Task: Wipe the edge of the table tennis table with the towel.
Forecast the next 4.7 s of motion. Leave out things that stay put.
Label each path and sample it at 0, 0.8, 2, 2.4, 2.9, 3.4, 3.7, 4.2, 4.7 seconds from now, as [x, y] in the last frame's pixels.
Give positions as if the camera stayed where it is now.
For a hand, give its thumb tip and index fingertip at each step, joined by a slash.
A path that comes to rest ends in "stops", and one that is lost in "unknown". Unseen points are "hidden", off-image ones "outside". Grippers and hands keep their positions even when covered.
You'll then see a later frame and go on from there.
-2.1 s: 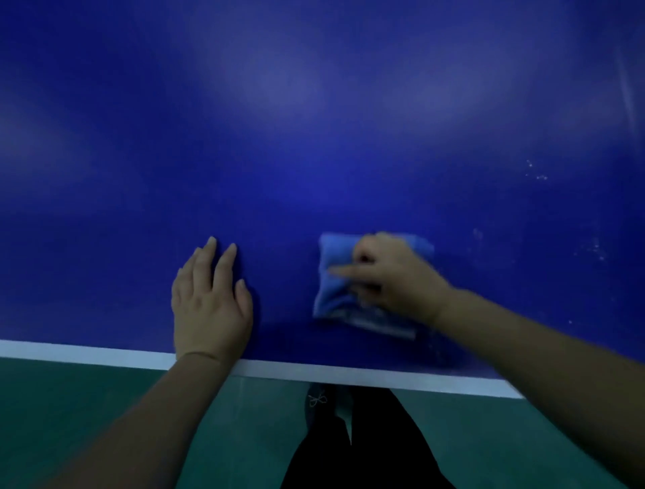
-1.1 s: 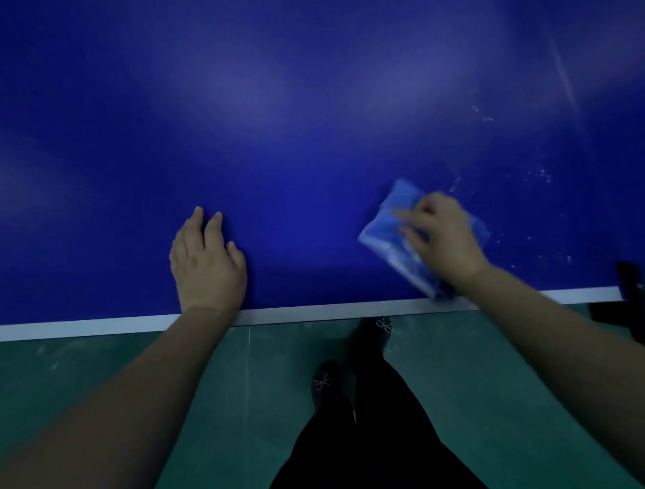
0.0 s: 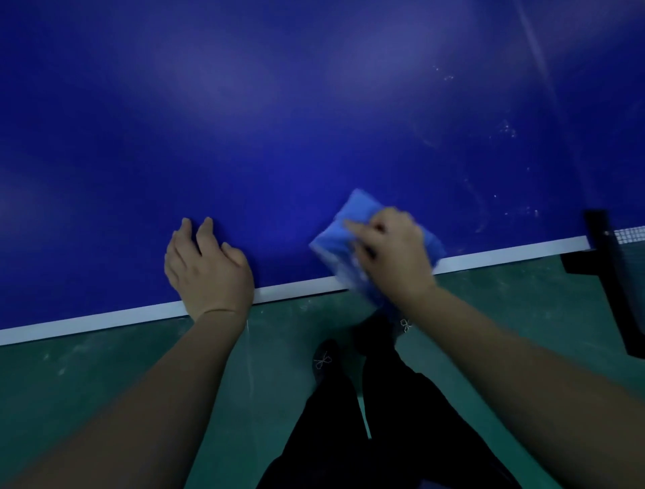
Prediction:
blue towel: [376, 249] [503, 218] [473, 165] [463, 148] [464, 120] [432, 115] [404, 47] [466, 83] [469, 141]
left hand: [221, 249]/[202, 225] [311, 207]/[298, 182] [307, 213]/[293, 186] [312, 206]/[293, 186] [311, 209]/[294, 188] [310, 208]/[293, 188] [311, 208]/[294, 187] [311, 208]/[294, 187] [212, 253]/[187, 236]
right hand: [357, 245]/[348, 227] [486, 202]/[481, 186] [457, 153]/[448, 141] [445, 137]/[437, 122] [448, 108]/[436, 98] [412, 105]/[401, 98] [384, 24]/[380, 17] [452, 63]/[450, 55] [452, 120]/[455, 105]

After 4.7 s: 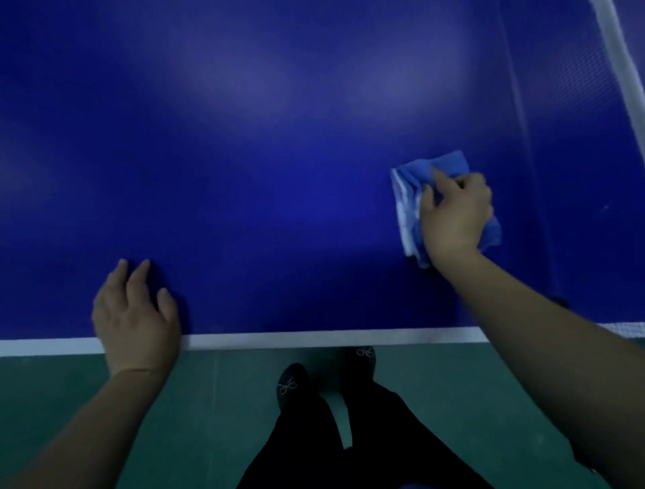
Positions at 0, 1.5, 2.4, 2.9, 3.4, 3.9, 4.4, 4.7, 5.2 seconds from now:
blue towel: [443, 208] [240, 322] [201, 297] [349, 323] [327, 310] [253, 335] [455, 359] [397, 346] [380, 354]
left hand: [160, 291]/[139, 268] [63, 324]/[27, 303] [251, 275]/[209, 250] [399, 318]/[370, 292] [375, 300]/[349, 271] [265, 314]/[246, 310] [442, 354]/[418, 350] [387, 348]/[378, 349] [366, 353]/[366, 365]
right hand: [428, 184]/[434, 168] [215, 324]/[209, 301] [433, 289]/[429, 255] [428, 291]/[423, 257] [428, 291]/[424, 259] [428, 291]/[422, 260] [426, 290]/[416, 259] stops

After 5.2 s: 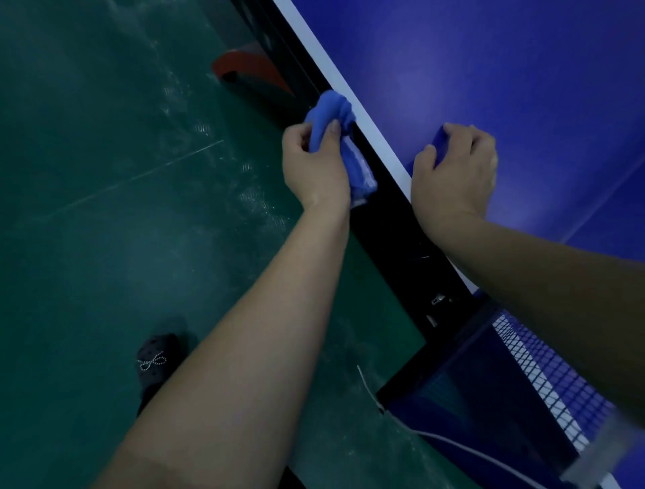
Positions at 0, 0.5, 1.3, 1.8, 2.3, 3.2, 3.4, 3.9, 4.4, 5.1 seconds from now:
blue towel: [340, 147] [339, 121] [360, 183] [323, 119] [263, 30] outside outside outside outside outside
left hand: [333, 131]/[324, 133] [328, 100]/[318, 97] [344, 157]/[337, 156] [310, 95]/[301, 95] [247, 12]/[239, 16] outside outside outside outside outside
right hand: [434, 146]/[451, 126] [433, 147]/[453, 125] [429, 149]/[447, 126] [399, 93]/[409, 71] outside outside outside outside outside outside

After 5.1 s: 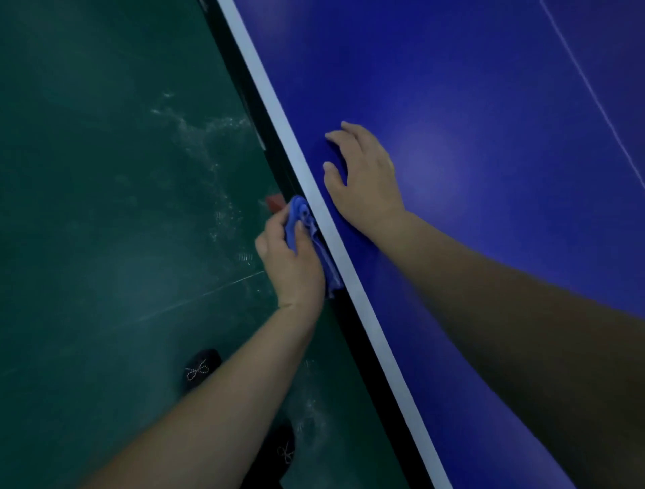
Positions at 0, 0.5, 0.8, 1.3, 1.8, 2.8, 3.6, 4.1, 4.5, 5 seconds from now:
blue towel: [312, 242] [292, 195] [274, 171] [273, 168] [269, 153] [230, 50] outside outside outside outside
left hand: [296, 224]/[292, 208] [277, 180]/[277, 164] [257, 153]/[255, 143] [257, 150]/[256, 139] [251, 130]/[251, 123] [208, 30]/[211, 21] outside outside outside outside
right hand: [330, 162]/[333, 136] [317, 123]/[318, 96] [317, 121]/[319, 93] [317, 124]/[320, 95] [316, 125]/[319, 95] outside outside outside outside outside

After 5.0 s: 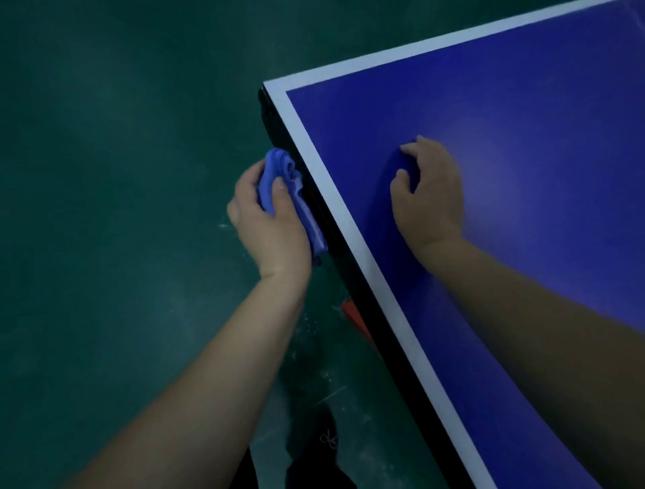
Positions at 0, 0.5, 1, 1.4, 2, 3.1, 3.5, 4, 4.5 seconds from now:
blue towel: [292, 201] [279, 79] [331, 60] [359, 79] [280, 98] [303, 106] [335, 106] [344, 102] [375, 89]
left hand: [274, 182]/[268, 165] [307, 82]/[304, 66] [343, 55]/[342, 43] [406, 92]/[405, 79] [311, 56]/[304, 74] [321, 92]/[325, 96] [348, 93]/[347, 98] [355, 90]/[353, 94] [383, 78]/[382, 83]
right hand: [405, 173]/[405, 148] [403, 175]/[411, 149] [409, 176]/[420, 153] [408, 179]/[418, 158] [410, 174]/[418, 156] [425, 73]/[447, 71] stops

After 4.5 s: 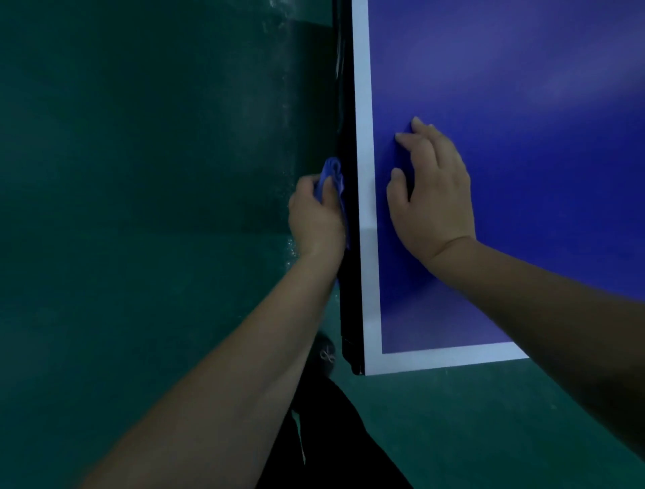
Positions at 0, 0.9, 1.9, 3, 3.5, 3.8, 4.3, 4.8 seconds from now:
blue towel: [334, 198] [333, 131] [345, 27] outside outside outside outside outside
left hand: [327, 181]/[331, 185] [323, 116]/[326, 113] [335, 9]/[338, 1] outside outside outside outside outside
right hand: [401, 168]/[404, 136] [393, 48]/[395, 20] outside outside outside outside outside outside

